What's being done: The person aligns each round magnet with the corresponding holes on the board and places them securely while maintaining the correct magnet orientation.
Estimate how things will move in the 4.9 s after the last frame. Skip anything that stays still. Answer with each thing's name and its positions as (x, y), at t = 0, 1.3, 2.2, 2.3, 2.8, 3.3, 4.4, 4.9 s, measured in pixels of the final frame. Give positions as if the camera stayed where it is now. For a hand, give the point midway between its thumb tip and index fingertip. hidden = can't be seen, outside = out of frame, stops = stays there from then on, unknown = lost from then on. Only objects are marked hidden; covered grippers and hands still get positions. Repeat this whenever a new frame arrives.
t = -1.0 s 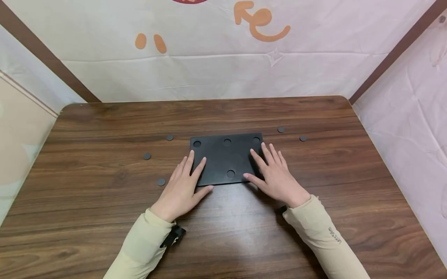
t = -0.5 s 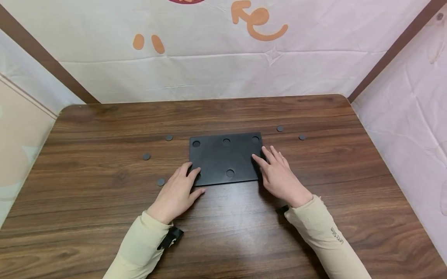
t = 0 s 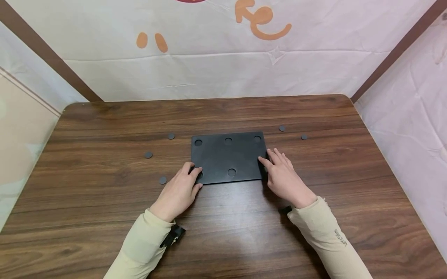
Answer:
right hand: (256, 164) (265, 168) (268, 172) (269, 172) (273, 173) (273, 173) (269, 174) (264, 171)

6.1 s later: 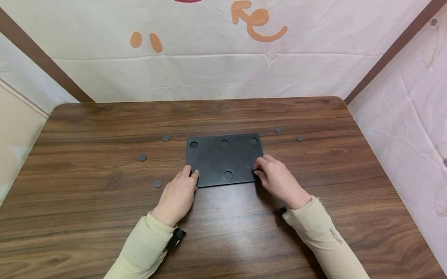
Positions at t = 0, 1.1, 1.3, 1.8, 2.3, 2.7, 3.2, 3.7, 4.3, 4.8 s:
round dark gray magnet: (256, 170) (238, 171) (235, 172) (228, 173) stops
right hand: (246, 172) (229, 172) (227, 173) (220, 173) (219, 173) (219, 173) (219, 175) (219, 177) (219, 176) (229, 172)

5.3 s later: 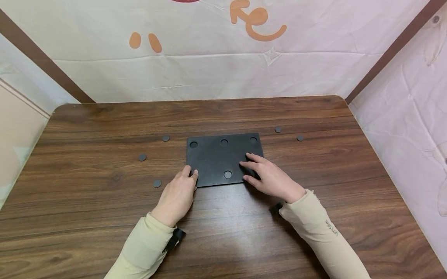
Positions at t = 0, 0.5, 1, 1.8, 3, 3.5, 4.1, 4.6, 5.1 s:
right hand: (233, 171) (239, 164) (242, 161) (250, 157) (266, 150) (276, 145) (280, 144) (281, 144) (284, 145)

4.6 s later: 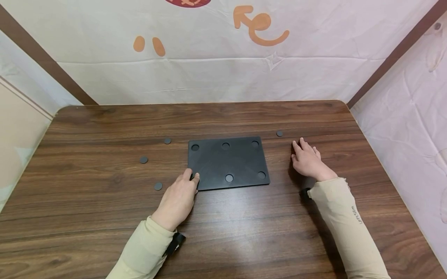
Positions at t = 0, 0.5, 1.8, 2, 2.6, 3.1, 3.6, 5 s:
round dark gray magnet: hidden hidden (301, 155) (300, 155) (298, 156) (294, 158) (290, 159) (275, 165)
right hand: (283, 148) (286, 149) (291, 155) (291, 154) (289, 157) (284, 158) (281, 160) (268, 167)

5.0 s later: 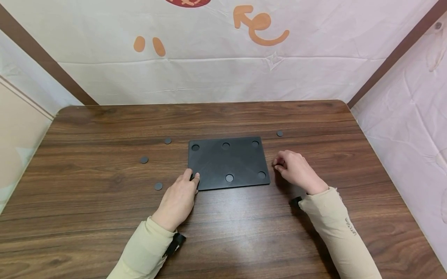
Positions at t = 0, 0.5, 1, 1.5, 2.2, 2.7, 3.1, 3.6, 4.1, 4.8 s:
round dark gray magnet: (275, 165) (272, 166) (266, 169) (263, 172) stops
right hand: (268, 167) (264, 167) (259, 170) (255, 174) stops

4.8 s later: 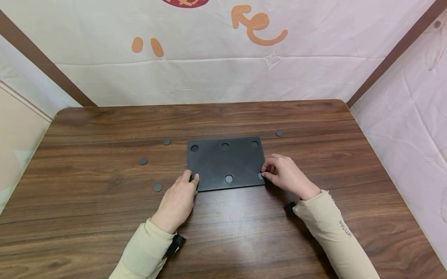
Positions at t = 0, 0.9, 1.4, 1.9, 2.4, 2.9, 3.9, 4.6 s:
round dark gray magnet: (279, 133) (279, 133) (279, 133) (279, 133) (279, 133) (278, 135) (276, 140) (275, 141)
right hand: (254, 173) (259, 160) (262, 155) (265, 149) (265, 143) stops

